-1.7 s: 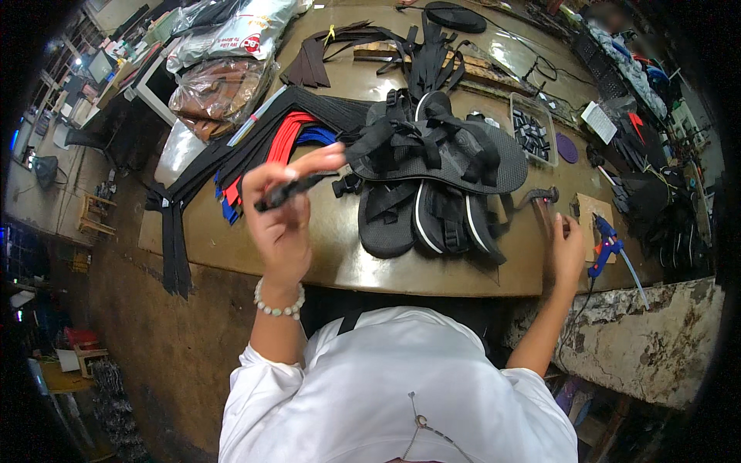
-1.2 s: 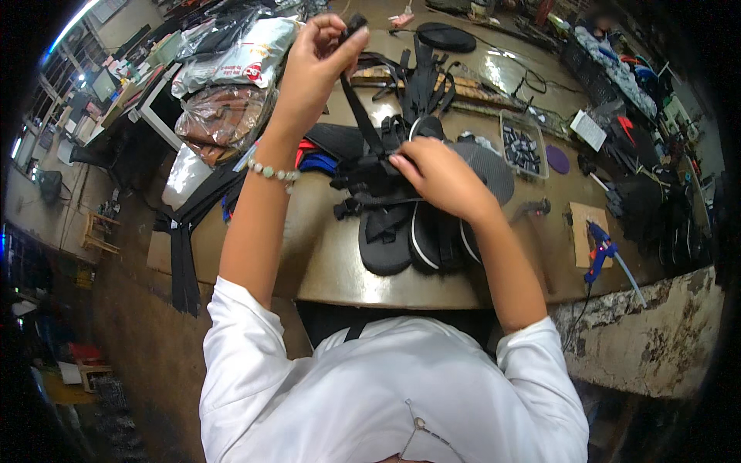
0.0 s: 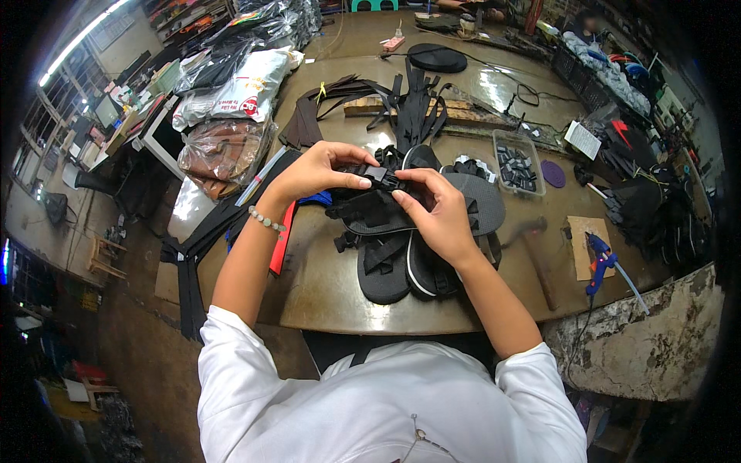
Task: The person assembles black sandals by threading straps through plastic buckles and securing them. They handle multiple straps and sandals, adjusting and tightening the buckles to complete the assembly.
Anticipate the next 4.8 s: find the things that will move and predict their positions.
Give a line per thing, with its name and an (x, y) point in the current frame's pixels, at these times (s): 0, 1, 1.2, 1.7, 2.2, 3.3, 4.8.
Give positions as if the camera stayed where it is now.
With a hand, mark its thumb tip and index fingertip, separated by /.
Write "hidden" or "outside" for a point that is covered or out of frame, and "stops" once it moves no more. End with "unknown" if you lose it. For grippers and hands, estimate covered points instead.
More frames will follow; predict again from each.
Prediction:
black strapped sandal: (411, 208) (411, 216) (401, 203) (403, 206) (216, 117) (189, 208) (184, 213)
black strapped sandal: (486, 249) (486, 249) (486, 249) (486, 249) (486, 249) (486, 249) (424, 240)
left hand: (366, 189)/(376, 167) (377, 206)/(376, 145) (368, 189)/(361, 140) (384, 181)/(383, 165) (172, 147)/(180, 152) (181, 220)/(180, 224) (334, 251)/(319, 200)
right hand: (397, 197)/(399, 174) (382, 183)/(379, 158) (419, 183)/(418, 157) (452, 182)/(446, 159) (543, 261)/(534, 262) (579, 284)/(576, 281) (486, 295)/(466, 277)

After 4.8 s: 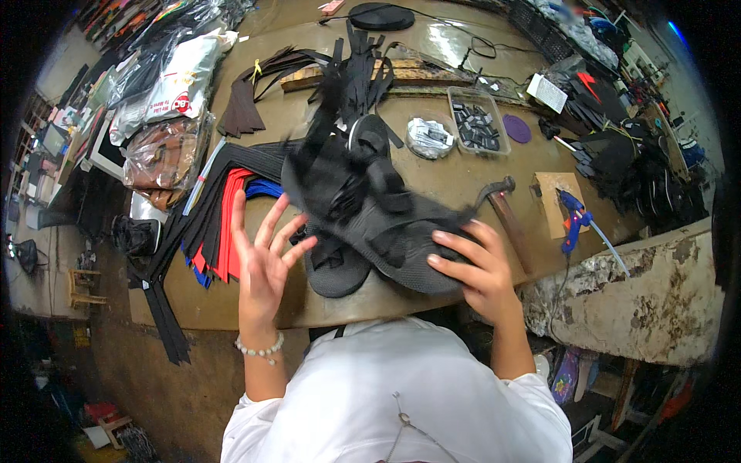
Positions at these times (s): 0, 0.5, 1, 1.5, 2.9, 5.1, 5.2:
black strapped sandal: (382, 220) (387, 236) (387, 236) (388, 236) (455, 218) (437, 214) (439, 213)
black strapped sandal: (336, 255) (336, 255) (336, 255) (336, 255) (331, 212) (298, 190) (298, 190)
curved purple burning stick: hidden (499, 210) (518, 180) (543, 172) (345, 232) (383, 266) (383, 266)
left hand: (285, 255)/(262, 197) (294, 263)/(284, 265) (272, 248)/(270, 215) (286, 286)/(292, 276) (309, 272)/(306, 261) (347, 278)/(344, 273) (347, 279)/(344, 274)
right hand: (456, 271)/(432, 258) (513, 217)/(514, 218) (516, 200)/(516, 194) (541, 195)/(538, 185) (359, 242)/(358, 237) (382, 270)/(388, 271) (382, 270)/(388, 272)

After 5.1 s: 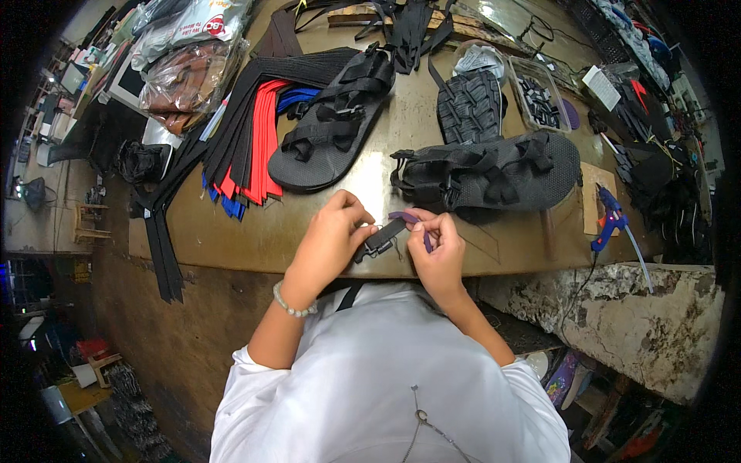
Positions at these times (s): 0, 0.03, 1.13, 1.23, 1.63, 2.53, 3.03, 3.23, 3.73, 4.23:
curved purple burning stick: (415, 221) (414, 221) (409, 228) (410, 228) (407, 229) (408, 205) (420, 209) (426, 213) (419, 232) (423, 222)
left hand: (372, 228)/(369, 221) (372, 229)/(370, 222) (366, 223)/(361, 218) (365, 223)/(360, 218) (363, 223)/(360, 218) (382, 276)/(375, 254) (397, 246)/(398, 236) (386, 232)/(381, 229) (379, 227)/(374, 227) (365, 234)/(360, 237)
right hand: (413, 225)/(418, 228) (413, 225)/(418, 228) (409, 233)/(415, 229) (409, 234)/(417, 228) (409, 234)/(414, 229) (418, 217)/(416, 216) (431, 214)/(429, 218) (432, 219)/(430, 221) (422, 235)/(425, 234) (425, 226)/(425, 226)

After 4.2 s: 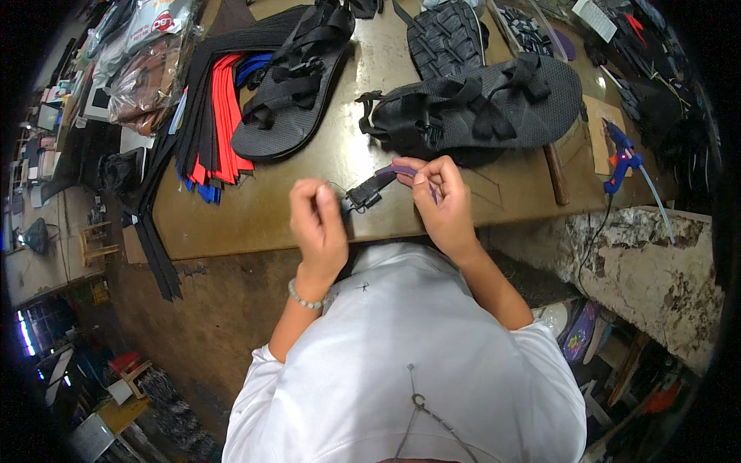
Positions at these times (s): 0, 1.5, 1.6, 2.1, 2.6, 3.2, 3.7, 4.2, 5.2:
curved purple burning stick: (410, 172) (414, 170) (418, 168) (390, 184) (380, 187) (382, 186) (380, 188) (379, 183) (393, 193)
left hand: (343, 195)/(339, 199) (354, 198)/(349, 186) (343, 188)/(338, 184) (342, 189)/(339, 180) (343, 189)/(336, 183) (347, 184)/(341, 179) (344, 186)/(337, 183) (320, 183)/(320, 182) (356, 200)/(353, 187)
right hand: (412, 177)/(413, 177) (429, 168)/(421, 171) (432, 167)/(422, 167) (394, 191)/(397, 181) (381, 196)/(388, 191) (383, 199)/(391, 191) (378, 203)/(389, 195) (378, 196)/(388, 186) (397, 199)/(401, 195)

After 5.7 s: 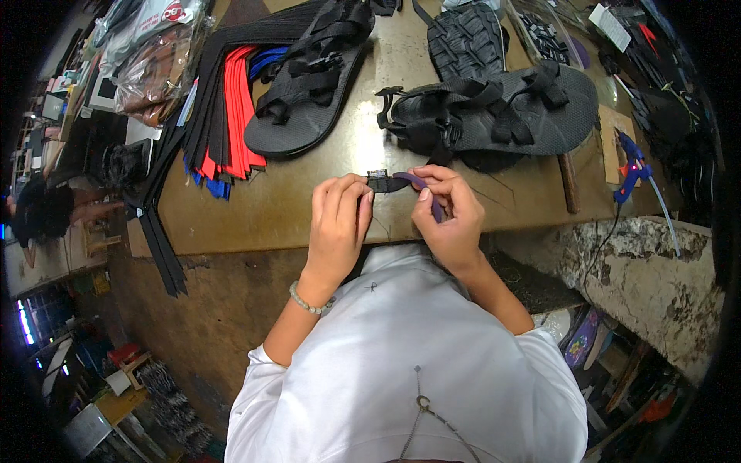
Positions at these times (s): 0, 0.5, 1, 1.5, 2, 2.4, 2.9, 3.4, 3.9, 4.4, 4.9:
black strapped sandal: (494, 113) (494, 114) (494, 113) (493, 113) (494, 114) (494, 112) (496, 104) (506, 114) (493, 112) (511, 118) (503, 110)
curved purple burning stick: (419, 183) (412, 182) (413, 185) (415, 190) (410, 187) (444, 183) (561, 130) hidden hidden hidden hidden
left hand: (368, 199)/(365, 187) (369, 200)/(365, 186) (370, 198)/(367, 181) (367, 188)/(366, 169) unknown
right hand: (416, 193)/(423, 186) (412, 192)/(421, 186) (415, 195)/(424, 189) (417, 202)/(427, 196) (413, 200)/(421, 192) (468, 201)/(474, 193) (571, 113)/(570, 114) (446, 225)/(445, 192) (415, 227)/(423, 215) (434, 200)/(432, 180) (465, 135)/(449, 104)

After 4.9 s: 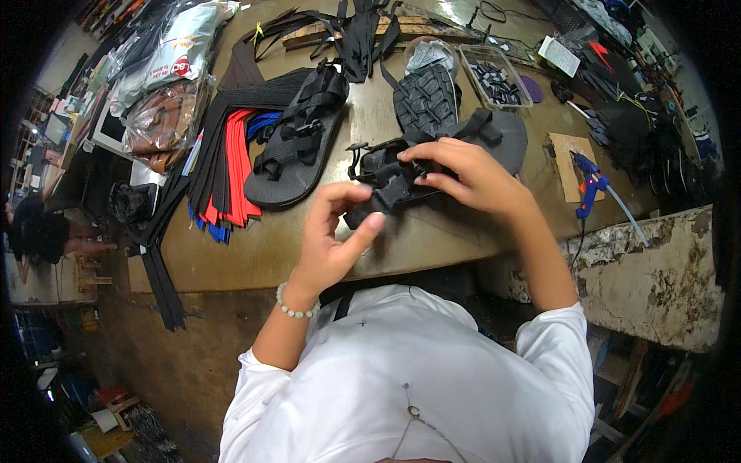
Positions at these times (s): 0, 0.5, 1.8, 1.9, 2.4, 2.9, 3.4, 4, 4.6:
curved purple burning stick: hidden hidden hidden hidden hidden (532, 141) (429, 216) (427, 213) (544, 211)
left hand: (381, 224)/(367, 193) (378, 204)/(380, 178) (341, 167)/(384, 183) (340, 166)/(385, 186) (407, 230)/(408, 199) (375, 243)/(373, 234) (382, 253)/(379, 245) (384, 257)/(377, 247) (369, 241)/(357, 239)
right hand: (424, 181)/(408, 157) (419, 181)/(399, 158) (396, 218)/(395, 218) (420, 213)/(412, 218) (426, 247)/(423, 249) (529, 147)/(527, 157) (443, 229)/(443, 229) (439, 223)/(438, 224) (557, 213)/(554, 214)

